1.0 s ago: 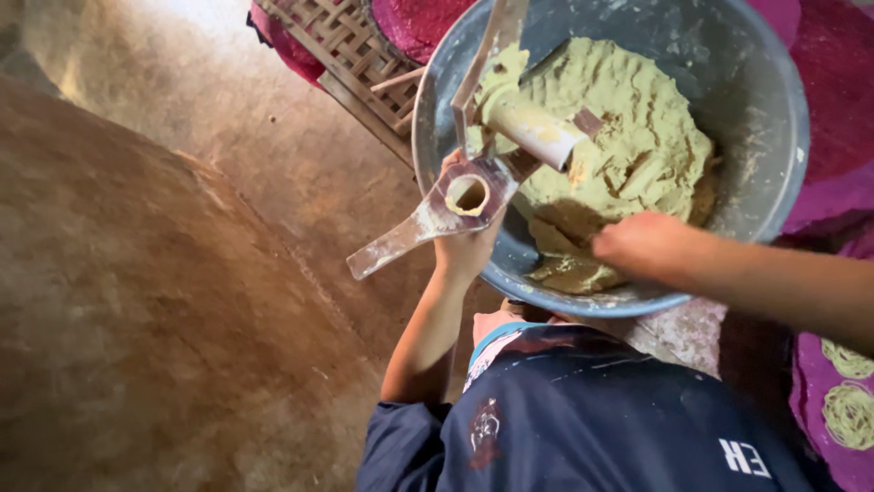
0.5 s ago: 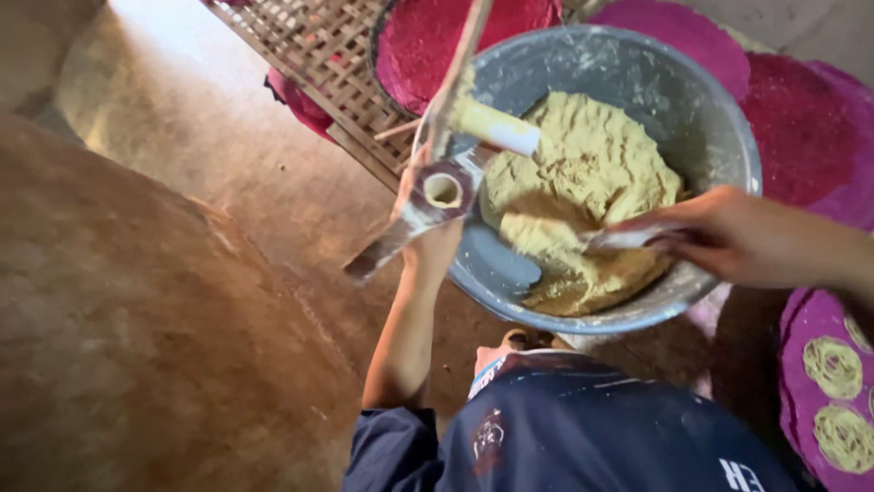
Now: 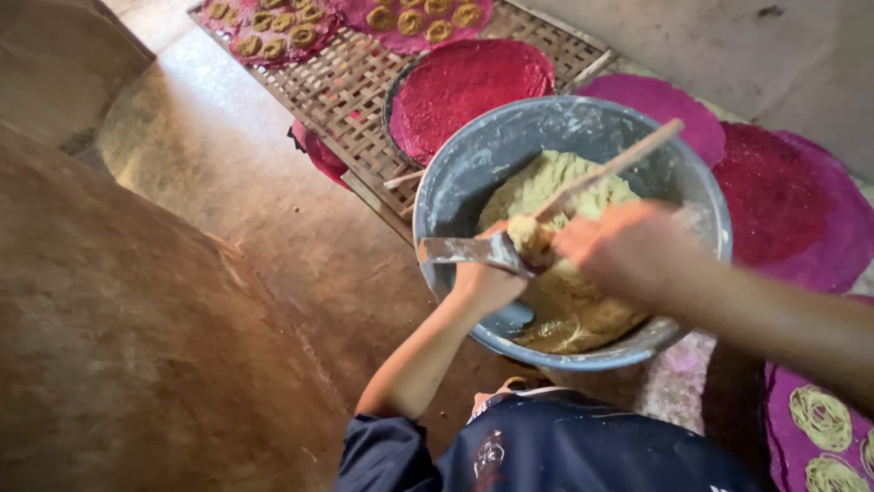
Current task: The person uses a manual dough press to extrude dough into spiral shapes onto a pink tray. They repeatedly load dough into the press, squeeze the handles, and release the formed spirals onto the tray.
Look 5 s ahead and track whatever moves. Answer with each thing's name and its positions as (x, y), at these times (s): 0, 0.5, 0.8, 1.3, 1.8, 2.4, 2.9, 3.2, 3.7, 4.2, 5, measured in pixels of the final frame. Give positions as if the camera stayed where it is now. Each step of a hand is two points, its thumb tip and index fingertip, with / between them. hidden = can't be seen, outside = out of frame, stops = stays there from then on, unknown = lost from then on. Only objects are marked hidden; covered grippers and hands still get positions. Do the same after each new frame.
wooden manual dough press: (522, 239) (516, 239) (497, 246) (492, 240) (473, 207) (470, 197) (484, 183) (484, 154) (519, 183) (690, 291) outside
thin wooden spatula: (610, 265) (609, 249) (590, 240) (587, 212) (590, 216) (595, 209) (568, 228) (562, 256) (647, 209) (584, 244) (584, 244)
small lump of yellow dough: (527, 235) (526, 234) (510, 239) (508, 239) (475, 218) (468, 210) (493, 203) (485, 172) hidden hidden hidden
left hand: (538, 264)/(534, 230) (532, 265)/(534, 218) (516, 247)/(512, 209) (500, 237)/(499, 188) (503, 229)/(476, 193) (502, 216)/(475, 179) (505, 211)/(486, 160) (490, 203)/(480, 161) (494, 239)/(512, 204) (610, 350)/(644, 328) outside
right hand: (593, 249)/(591, 244) (577, 259)/(577, 250) (640, 251)/(624, 240) (688, 224)/(650, 204) (676, 239)/(656, 229) (650, 237)/(611, 221) (582, 259)/(567, 228) (586, 276)/(572, 239) (658, 237)/(643, 203) (853, 270)/(822, 175) outside

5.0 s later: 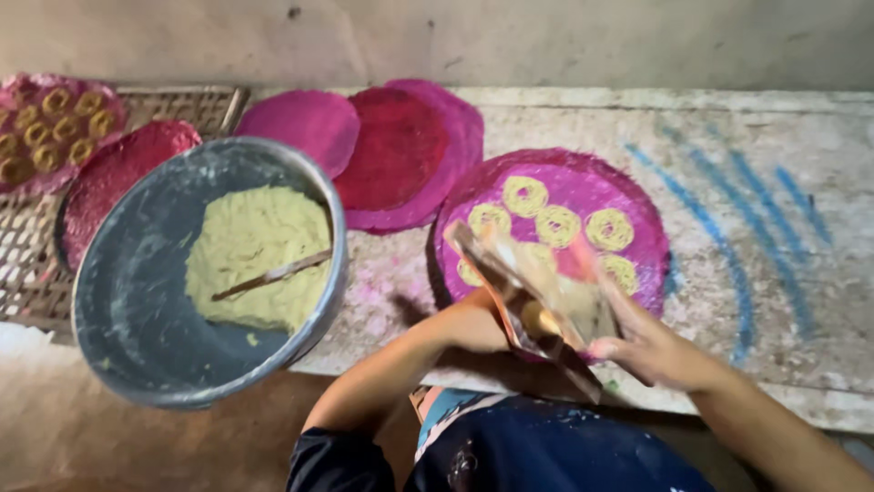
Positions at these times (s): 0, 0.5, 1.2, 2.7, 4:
wooden manual dough press: (539, 301) (743, 326) (641, 257) (479, 243) (514, 208)
round pink tray with pale dough spirals: (552, 249) (548, 266) (553, 270) (535, 264) (538, 274)
left hand: (550, 348)/(563, 312) (562, 188)/(549, 149) (464, 255)/(439, 234) (387, 189)/(402, 191) (439, 283)/(441, 242)
right hand: (594, 356)/(577, 287) (704, 408)/(705, 344) (646, 329)/(639, 277) (522, 255)/(539, 298) (556, 240)/(559, 266)

